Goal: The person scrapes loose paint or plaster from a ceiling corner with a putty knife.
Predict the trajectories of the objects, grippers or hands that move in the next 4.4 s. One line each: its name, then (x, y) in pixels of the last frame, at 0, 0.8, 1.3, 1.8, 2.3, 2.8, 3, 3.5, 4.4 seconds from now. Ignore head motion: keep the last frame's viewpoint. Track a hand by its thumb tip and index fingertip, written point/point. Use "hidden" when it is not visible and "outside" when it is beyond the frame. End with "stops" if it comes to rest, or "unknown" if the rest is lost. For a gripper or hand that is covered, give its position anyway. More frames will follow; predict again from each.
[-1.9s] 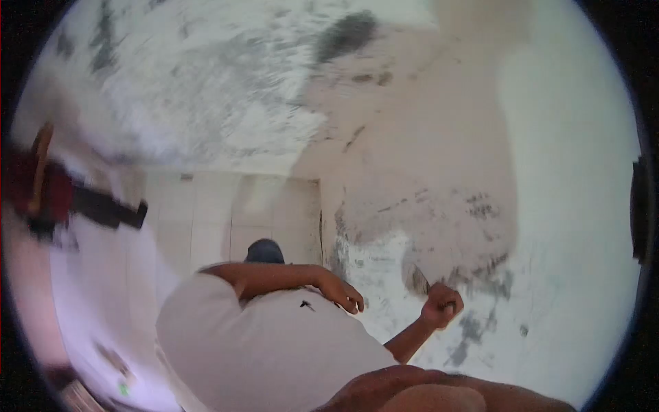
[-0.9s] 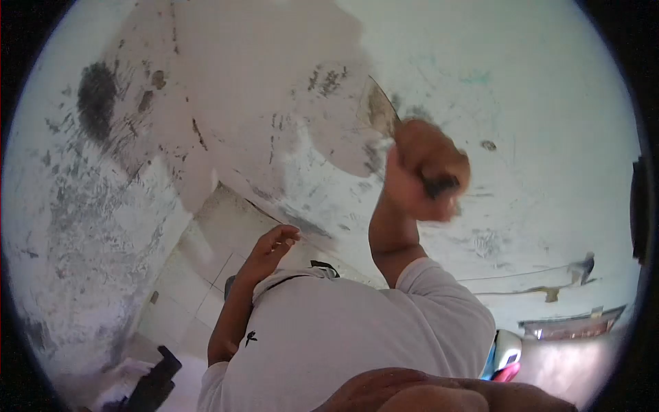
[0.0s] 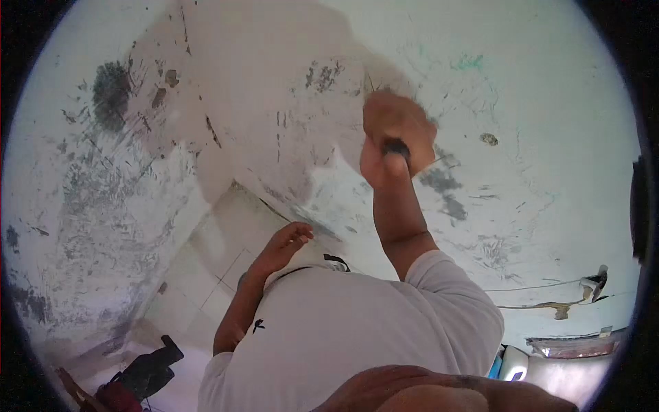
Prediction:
metal putty knife with black handle: (381, 115) (380, 123) (387, 112) (378, 119) (316, 226) (309, 233) (309, 247) (342, 259) (333, 254)
left hand: (307, 236)/(312, 228) (306, 235)/(309, 229) (306, 237)/(309, 229) (212, 298)/(199, 290) (191, 231)/(190, 235) (226, 188)/(219, 187) (252, 170)/(248, 163) (263, 192)/(267, 177) (261, 211)/(260, 196)
right hand: (400, 163)/(396, 135) (350, 118)/(364, 123) (368, 141)/(370, 136) (386, 182)/(376, 158) (299, 228)/(310, 228) (293, 235)/(302, 235) (303, 251)/(309, 246) (336, 263)/(340, 262) (326, 254)/(331, 257)

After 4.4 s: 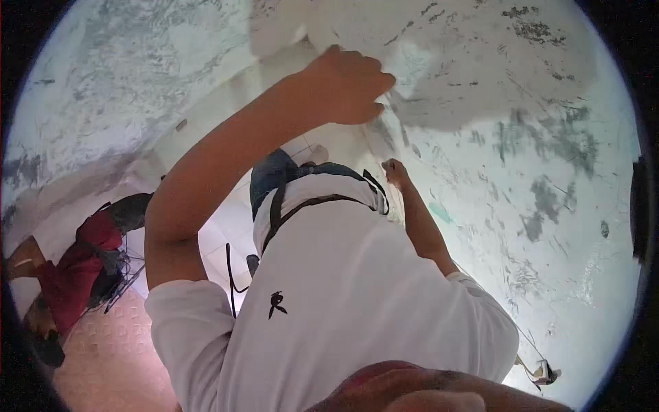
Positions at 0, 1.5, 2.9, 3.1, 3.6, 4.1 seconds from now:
metal putty knife with black handle: (388, 167) hidden (421, 146) (503, 132) (633, 190) (604, 126)
left hand: (377, 103)/(382, 82) (246, 217)/(242, 216) (313, 170)/(316, 163) (319, 154)/(315, 141) (333, 144)/(334, 130) (343, 143)/(344, 129)
right hand: (381, 163)/(384, 168) (381, 186)/(381, 191) (415, 138)/(416, 146) (527, 166)/(503, 136) (605, 310)/(614, 246) (629, 176)/(605, 142)

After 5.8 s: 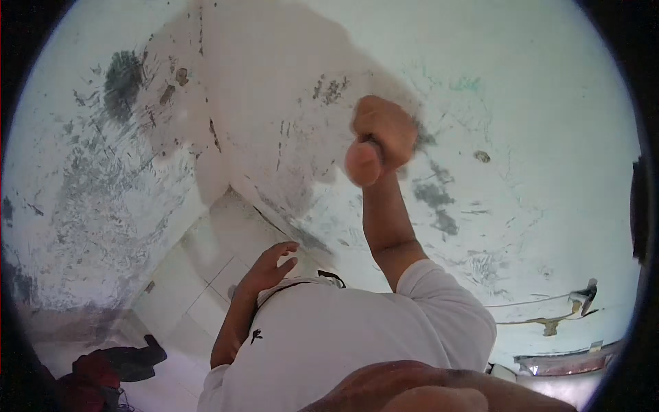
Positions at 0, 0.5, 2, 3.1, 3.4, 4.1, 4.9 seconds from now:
metal putty knife with black handle: (367, 134) (365, 117) (382, 115) (375, 121) (378, 108) (299, 246) (195, 272)
left hand: (296, 260)/(298, 245) (302, 267)/(304, 252) (300, 259)/(302, 245) (291, 257)/(294, 245) (289, 265)/(292, 252) (271, 279)/(279, 276) (202, 286)/(212, 284)
right hand: (380, 177)/(367, 145) (386, 171)/(373, 148) (362, 151)/(360, 144) (360, 154)/(358, 144) (380, 142)/(366, 127) (284, 239)/(291, 242) (207, 291)/(205, 273)

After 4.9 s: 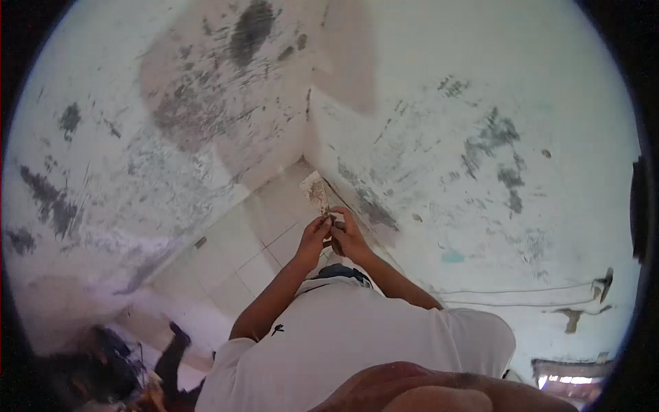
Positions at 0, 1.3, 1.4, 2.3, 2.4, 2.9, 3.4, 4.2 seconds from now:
metal putty knife with black handle: (324, 208) (483, 108) (488, 115) (487, 106) (487, 119) (489, 115) (488, 118) (378, 197)
left hand: (332, 221)/(338, 222) (341, 202)/(344, 205) (340, 201)/(344, 204) (362, 191)/(365, 190) (363, 186)/(366, 184) (344, 183)/(345, 182) (339, 184)/(341, 182) (335, 212)/(336, 209)
right hand: (334, 227)/(334, 211) (483, 127)/(490, 115) (485, 131)/(491, 118) (486, 129)/(492, 116) (484, 133)/(490, 121) (485, 135)/(492, 122) (483, 135)/(489, 121) (383, 203)/(382, 193)

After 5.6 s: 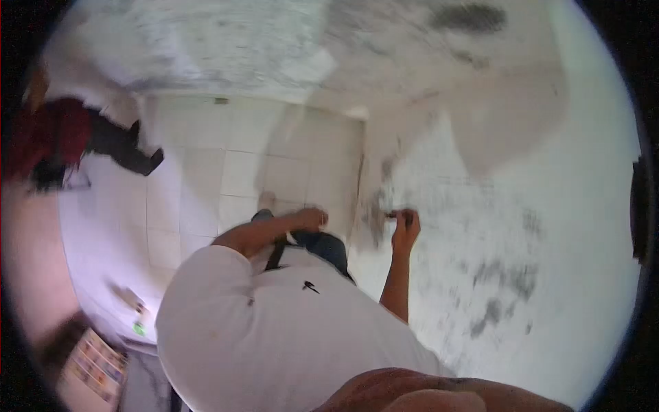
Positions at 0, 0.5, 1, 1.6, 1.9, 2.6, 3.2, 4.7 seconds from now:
metal putty knife with black handle: (390, 215) (406, 264) (409, 267) (369, 241) (372, 247) (380, 259) (471, 289) (545, 313)
left hand: (323, 227)/(324, 222) (292, 157)/(296, 158) (304, 153)/(309, 154) (420, 197)/(415, 198) (473, 247)/(467, 248) (248, 198)/(249, 184) (345, 187)/(345, 186) (438, 261)/(439, 261)
right hand: (400, 212)/(401, 211) (418, 255)/(426, 249) (429, 263)/(431, 261) (366, 240)/(367, 238) (359, 242)/(363, 237) (376, 255)/(379, 260) (486, 306)/(481, 297) (535, 335)/(543, 317)

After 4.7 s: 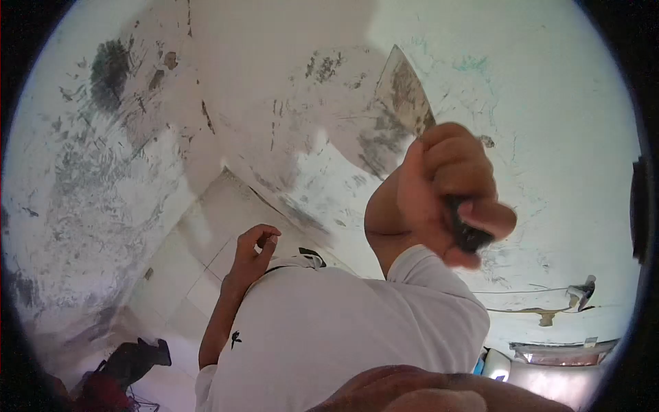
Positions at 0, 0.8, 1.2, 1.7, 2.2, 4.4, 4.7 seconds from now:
metal putty knife with black handle: (422, 124) (398, 89) (409, 110) (395, 102) (382, 100) hidden (329, 231)
left hand: (276, 238)/(278, 236) (277, 236)/(279, 234) (282, 230)/(283, 229) (277, 225)/(280, 224) (279, 227)/(280, 224) (187, 247)/(199, 232) (216, 314)/(214, 314)
right hand: (454, 179)/(437, 127) (419, 190)/(413, 158) (407, 151)/(408, 145) (383, 94)/(376, 104) (383, 136)/(386, 124) (324, 247)/(331, 248) (319, 232)/(327, 233)

